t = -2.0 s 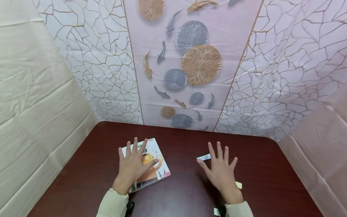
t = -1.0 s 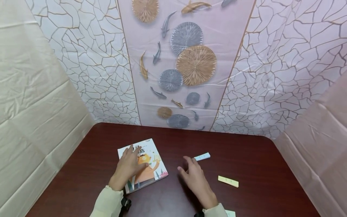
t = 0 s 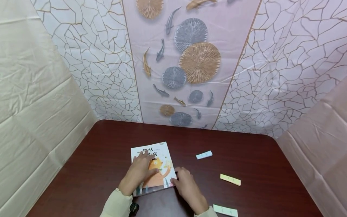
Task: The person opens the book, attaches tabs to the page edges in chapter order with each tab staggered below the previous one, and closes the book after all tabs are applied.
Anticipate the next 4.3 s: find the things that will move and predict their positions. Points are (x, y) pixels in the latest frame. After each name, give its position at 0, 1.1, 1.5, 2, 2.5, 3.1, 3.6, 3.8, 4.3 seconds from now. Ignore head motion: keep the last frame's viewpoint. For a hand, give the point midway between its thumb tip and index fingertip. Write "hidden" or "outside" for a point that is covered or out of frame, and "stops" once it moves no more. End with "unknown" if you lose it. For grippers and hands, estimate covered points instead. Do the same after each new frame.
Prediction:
illustrated paperback book: (154, 168) (168, 177) (172, 179) (175, 179) (179, 181) stops
left hand: (160, 163) (172, 183) (175, 185) (180, 186) unknown
right hand: (176, 175) (189, 189) (191, 188) (195, 183) (199, 181) (202, 183) (202, 182) (203, 179) (202, 175)

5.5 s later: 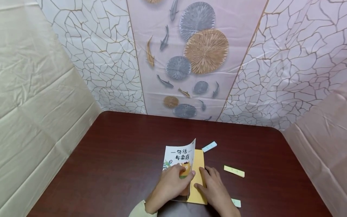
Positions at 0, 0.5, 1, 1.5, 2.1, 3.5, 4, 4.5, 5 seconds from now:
illustrated paperback book: (184, 174) (183, 173) (166, 172) stops
light blue sticky tab pad: (209, 146) (209, 146) (209, 146) (209, 146) (209, 146) (210, 149) (221, 153) (223, 155) (223, 155)
left hand: (193, 170) (167, 165) (134, 165) (143, 162) (184, 176) (184, 178) stops
right hand: (200, 175) (201, 176) (201, 175) (200, 175) (200, 176) (213, 148) (222, 153) (227, 160) (230, 168)

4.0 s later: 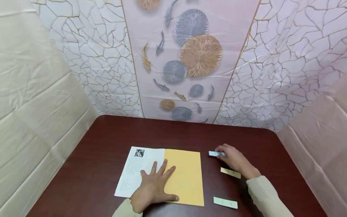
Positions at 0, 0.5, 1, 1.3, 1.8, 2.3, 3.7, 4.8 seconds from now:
yellow sticky tab pad: (230, 173) (230, 173) (228, 171) (223, 169) stops
light green sticky tab pad: (226, 203) (226, 203) (226, 203) (226, 203) (226, 203) (224, 199) (222, 180) hidden
right hand: (219, 154) (224, 161) (226, 170) (222, 168) (221, 170) (221, 201) (220, 177) (194, 150)

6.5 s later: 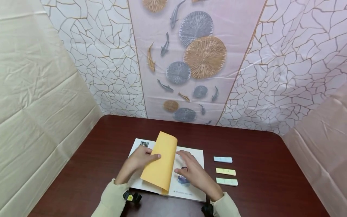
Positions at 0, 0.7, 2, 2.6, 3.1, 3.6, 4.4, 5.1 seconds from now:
left hand: (161, 158) (139, 163) unknown
right hand: (179, 161) (197, 162) (200, 158) (198, 157) (200, 159) (199, 161) (173, 158) (164, 181)

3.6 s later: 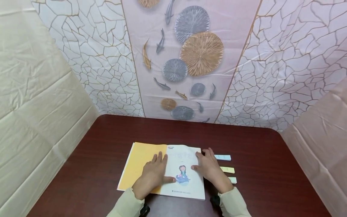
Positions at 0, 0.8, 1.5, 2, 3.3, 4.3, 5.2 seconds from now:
left hand: (174, 167) (157, 141) (142, 156) (140, 147) (163, 168) unknown
right hand: (198, 159) (171, 158) (163, 181) (163, 182) (188, 159) (197, 158) (197, 158)

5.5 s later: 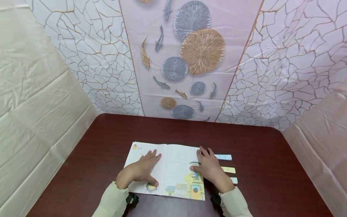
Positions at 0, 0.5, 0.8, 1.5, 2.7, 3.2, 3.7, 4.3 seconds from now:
right hand: (197, 158) (197, 159) (195, 159) (187, 147) (164, 177) (162, 180) stops

